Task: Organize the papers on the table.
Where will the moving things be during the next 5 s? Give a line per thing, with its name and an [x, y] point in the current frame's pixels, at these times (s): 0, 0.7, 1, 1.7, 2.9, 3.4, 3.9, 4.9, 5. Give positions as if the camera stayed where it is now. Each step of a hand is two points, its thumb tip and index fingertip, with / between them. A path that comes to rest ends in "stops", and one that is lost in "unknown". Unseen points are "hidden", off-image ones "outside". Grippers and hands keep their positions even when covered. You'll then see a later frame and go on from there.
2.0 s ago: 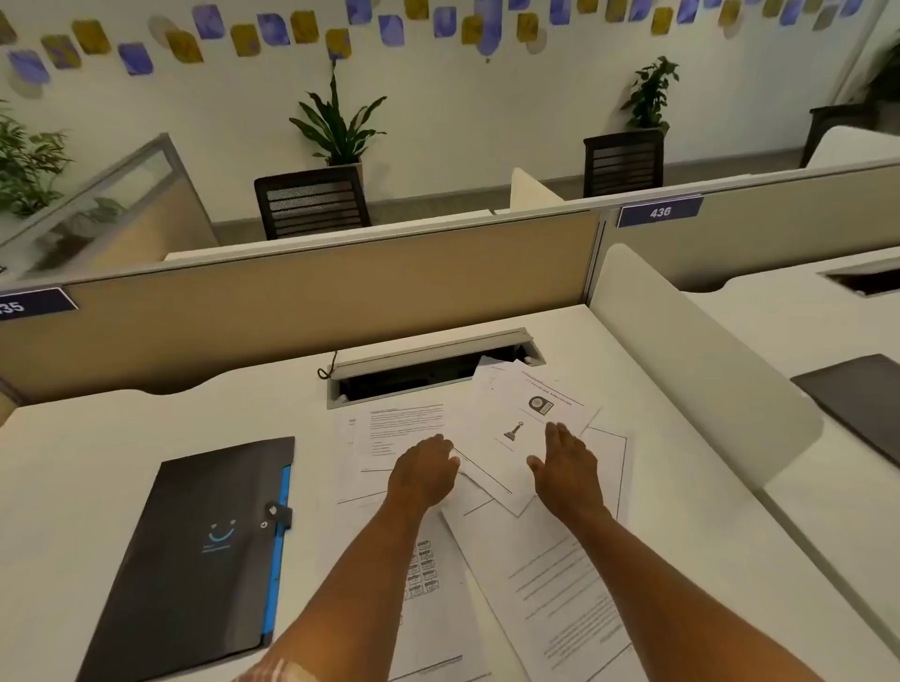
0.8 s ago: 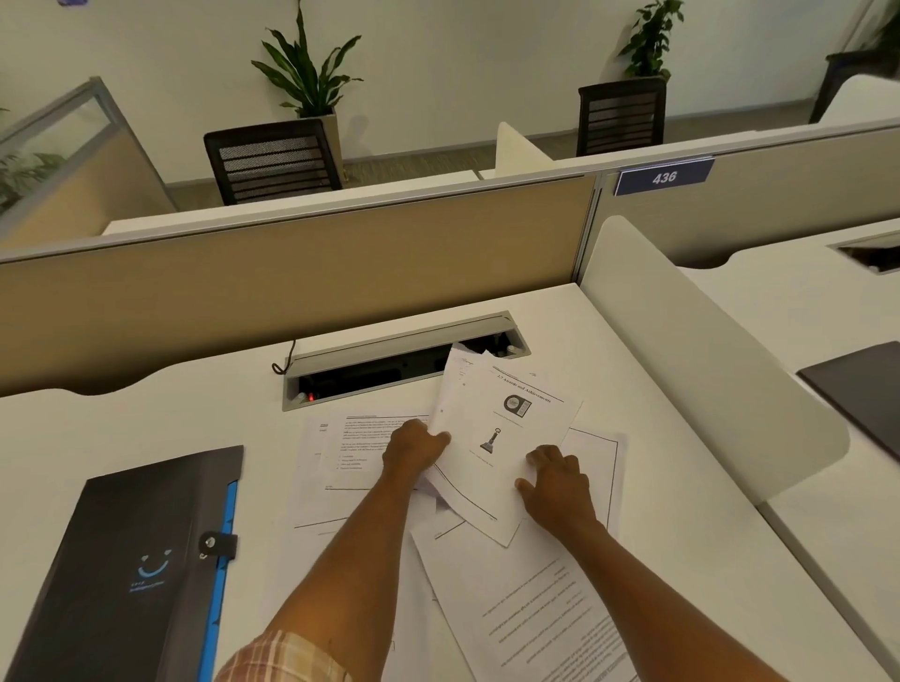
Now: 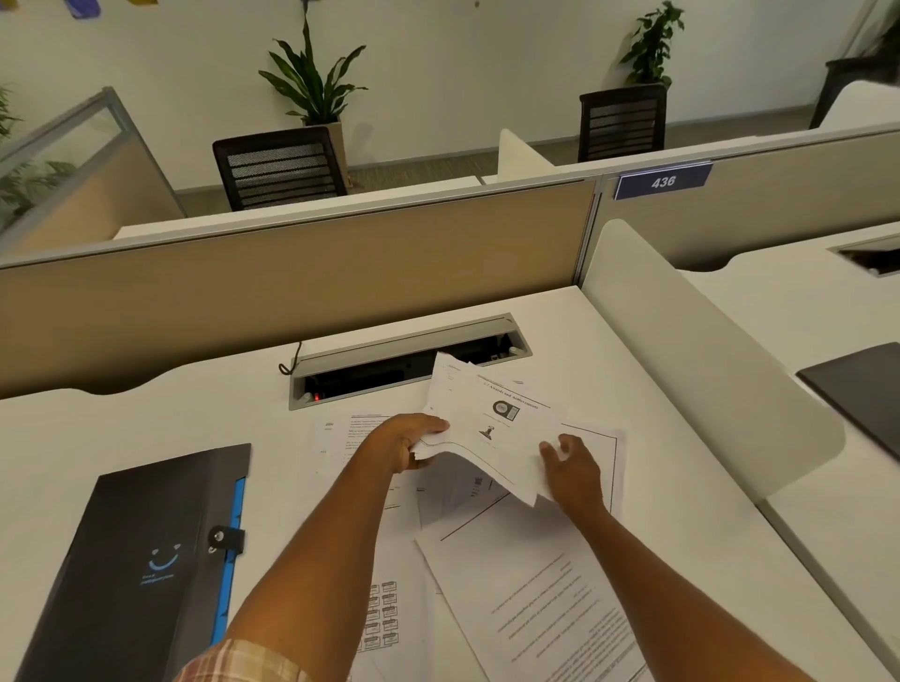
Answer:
stack of printed papers with trophy pictures: [492, 429] [480, 497] [485, 527] [541, 539] [560, 632] [561, 632] [559, 634] [373, 622] [353, 626]
sheet with organization chart: [385, 605] [385, 605] [385, 605] [385, 605] [385, 605] [385, 605] [354, 650] hidden hidden
left hand: [450, 429]/[439, 432] [432, 481]/[430, 475] [445, 486]/[439, 482] [447, 493]/[452, 495] [482, 629]/[486, 631] [493, 608]/[477, 589] [492, 607]/[435, 551] [291, 583]/[287, 562] [281, 597]/[280, 580]
right hand: [542, 446]/[556, 445] [527, 458]/[526, 458] [525, 470]/[535, 495] [579, 528]/[580, 509] [584, 593]/[586, 584] [585, 598]/[586, 586] [583, 596]/[585, 586] [401, 617]/[411, 585] [381, 616]/[395, 591]

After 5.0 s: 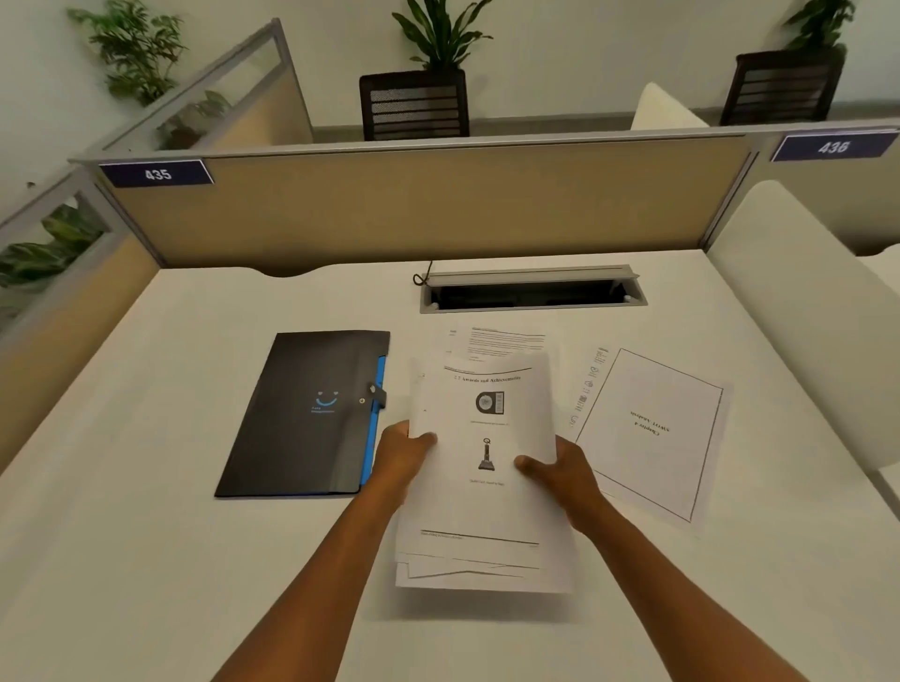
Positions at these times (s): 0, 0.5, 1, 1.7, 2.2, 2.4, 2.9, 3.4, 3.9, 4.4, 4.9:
stack of printed papers with trophy pictures: [487, 464] [474, 477] [472, 475] [482, 456] [486, 371] [494, 384] [489, 416] [479, 400] [476, 412] [504, 400] [499, 378]
left hand: [431, 432]/[424, 425] [431, 454]/[406, 439] [441, 450]/[406, 420] [447, 430]/[438, 415] [442, 382]/[437, 361] [446, 392]/[440, 365] [456, 409]/[448, 379] [447, 386]/[433, 372] [444, 405]/[432, 402] [464, 393]/[452, 388] [462, 377]/[443, 365]
right hand: [512, 460]/[522, 447] [501, 478]/[522, 456] [502, 484]/[524, 455] [507, 457]/[550, 435] [537, 391]/[544, 375] [533, 400]/[542, 373] [519, 413]/[532, 383] [516, 411]/[529, 390] [508, 439]/[516, 425] [533, 415]/[540, 408] [526, 385]/[536, 383]

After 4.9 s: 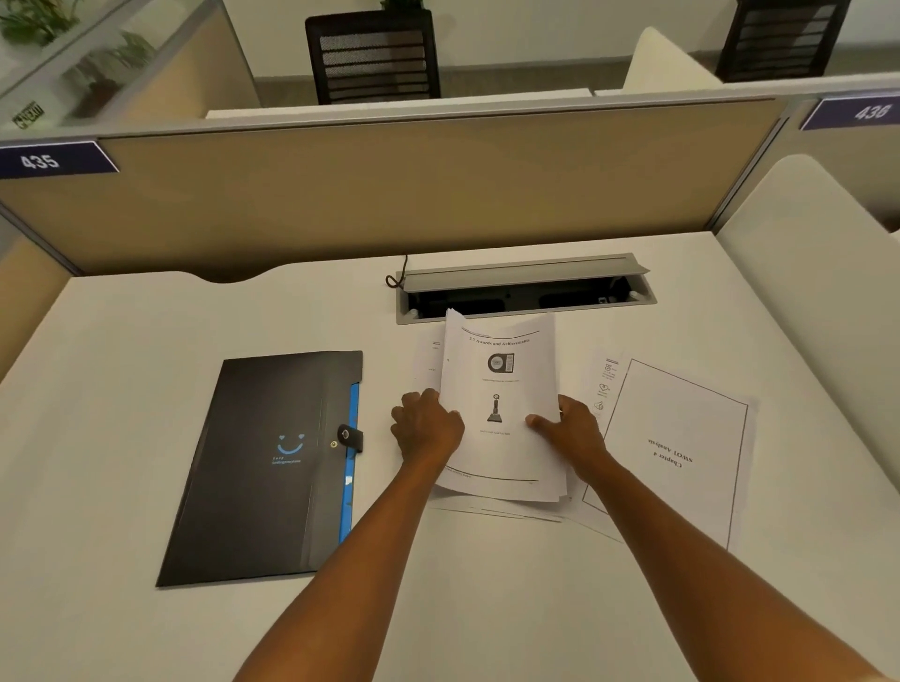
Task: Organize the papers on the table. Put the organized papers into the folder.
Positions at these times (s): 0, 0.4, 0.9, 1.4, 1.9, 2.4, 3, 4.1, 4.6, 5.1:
stack of printed papers with trophy pictures: [496, 409] [489, 412] [464, 415] [465, 420] [469, 422] [465, 435] [545, 434] [655, 456] [653, 456] [650, 462]
left hand: [452, 412]/[429, 395] [452, 406]/[425, 398] [422, 410]/[399, 393] [428, 418]/[398, 402] [436, 415]/[415, 414] [440, 426]/[431, 415] [499, 426]/[499, 405] [621, 432]/[595, 411] [604, 419]/[578, 404] [620, 425]/[601, 413]
right hand: [529, 418]/[539, 412] [522, 421]/[535, 417] [527, 424]/[544, 415] [510, 429]/[534, 408] [516, 432]/[532, 420] [517, 444]/[528, 435] [609, 456]/[582, 445] [717, 477]/[728, 479] [718, 484]/[745, 477] [705, 483]/[722, 468]

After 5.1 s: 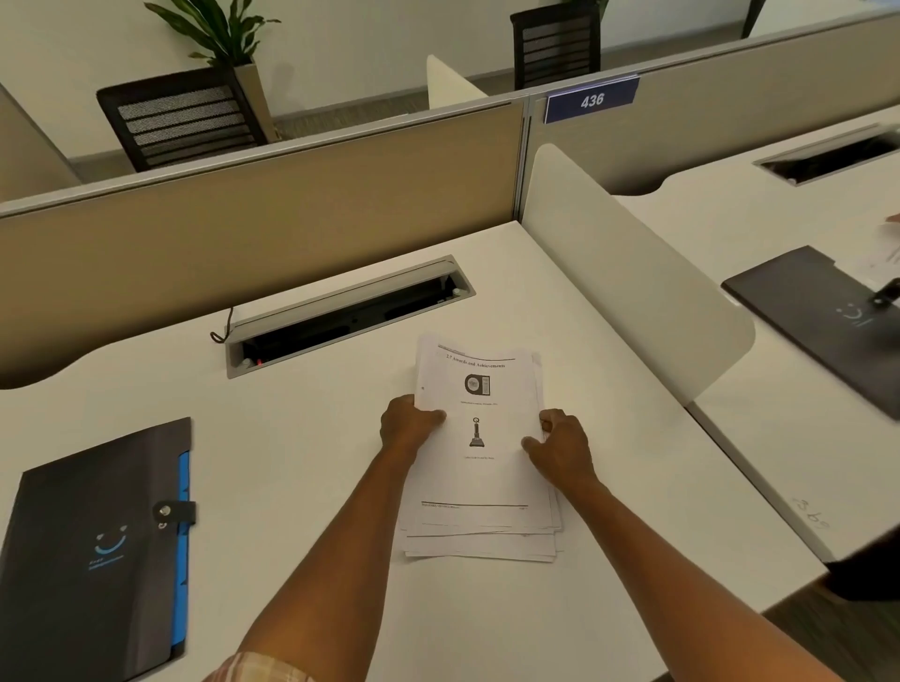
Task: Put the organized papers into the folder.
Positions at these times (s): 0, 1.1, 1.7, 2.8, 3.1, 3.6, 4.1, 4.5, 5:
stack of printed papers with trophy pictures: [478, 440] [306, 382] [295, 410] [308, 413] [313, 415] [262, 378] [310, 356] [317, 368] [343, 386]
left hand: [443, 415]/[431, 409] [246, 401]/[241, 385] [245, 429]/[232, 406] [272, 444]/[259, 424] [266, 439]/[257, 431] [248, 431]/[234, 414] [173, 398]/[183, 386] [226, 406]/[229, 393] [267, 434]/[258, 421]
right hand: [524, 444]/[540, 426] [359, 400]/[366, 382] [340, 418]/[353, 389] [345, 425]/[347, 404] [356, 415]/[373, 393] [334, 430]/[337, 412] [384, 395]/[391, 369] [396, 378]/[399, 363] [410, 382]/[419, 365]

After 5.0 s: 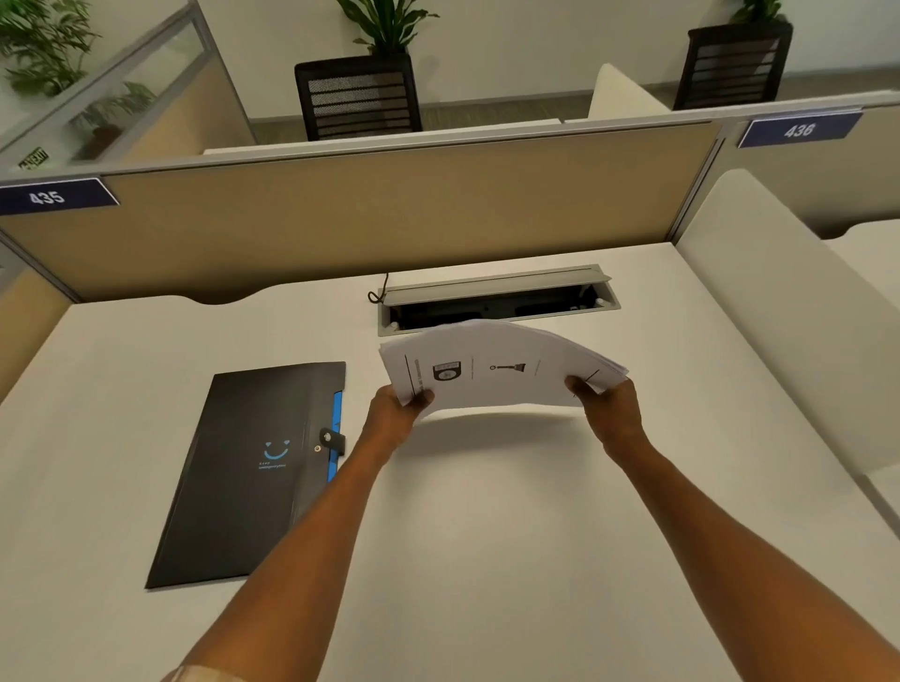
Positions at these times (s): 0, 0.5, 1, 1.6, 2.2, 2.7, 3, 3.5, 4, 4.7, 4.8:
stack of printed papers with trophy pictures: [503, 367] [498, 377] [494, 379] [500, 366] [426, 409] [394, 437] [398, 422] [418, 413] [413, 411] [418, 418] [417, 420]
left hand: [430, 394]/[418, 380] [431, 411]/[415, 401] [425, 406]/[411, 394] [434, 422]/[438, 425] [379, 456]/[380, 456] [332, 473]/[336, 470] [283, 434]/[299, 453] [333, 488]/[275, 448] [316, 476]/[304, 456] [307, 478]/[285, 450] [299, 482]/[284, 443]
right hand: [570, 379]/[577, 365] [568, 398]/[573, 390] [575, 412]/[574, 418] [537, 443]/[538, 430] [506, 448]/[503, 430] [446, 443]/[443, 431] [445, 433]/[442, 414] [467, 425]/[462, 410] [460, 422]/[457, 409] [466, 432]/[463, 418] [466, 434]/[463, 420]

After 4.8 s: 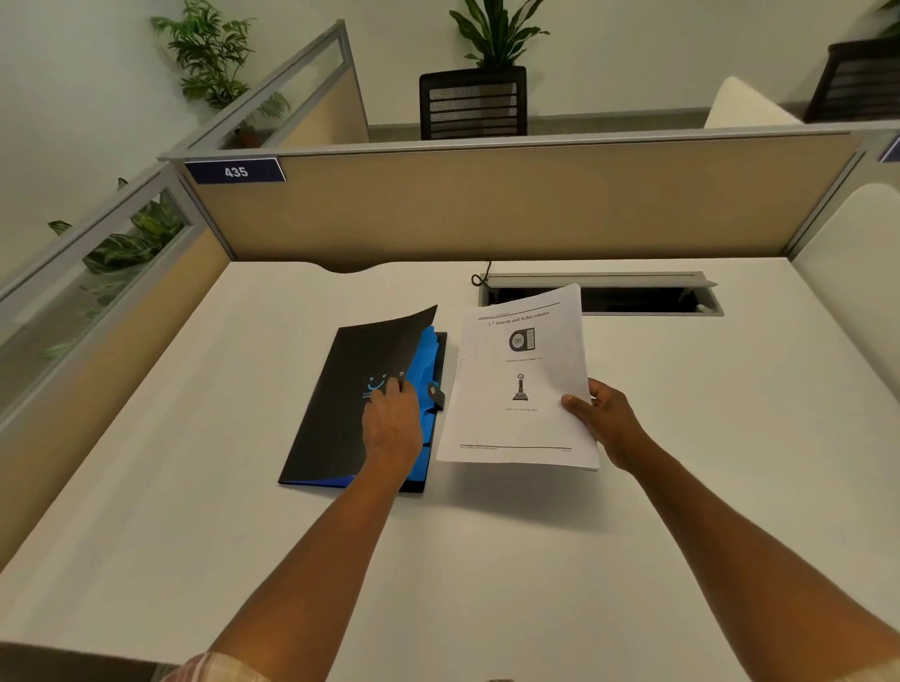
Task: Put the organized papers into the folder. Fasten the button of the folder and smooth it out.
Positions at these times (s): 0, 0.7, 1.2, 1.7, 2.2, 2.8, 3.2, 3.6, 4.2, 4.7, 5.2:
stack of printed papers with trophy pictures: [520, 381] [459, 385] [430, 387] [422, 379] [421, 394] hidden hidden hidden hidden hidden hidden
black and blue smiley folder: [368, 404] [360, 402] [353, 399] [365, 402] [370, 402] [380, 400] stops
left hand: [413, 417]/[404, 383] [405, 402]/[401, 358] [405, 393]/[391, 369] [415, 397]/[399, 376] [418, 394]/[406, 373] [428, 406]/[421, 397] [419, 437]/[414, 403] [418, 437]/[414, 400] [419, 438]/[416, 400] [420, 439]/[416, 402] [345, 424]/[318, 403]
right hand: [565, 399]/[562, 387] [495, 398]/[493, 386] [460, 399]/[461, 387] [409, 394]/[417, 390] [407, 396]/[409, 402] [458, 394]/[452, 392] [454, 396]/[449, 389] [447, 413]/[435, 387] [436, 409]/[435, 386] [433, 411]/[433, 389] [455, 425]/[453, 422]

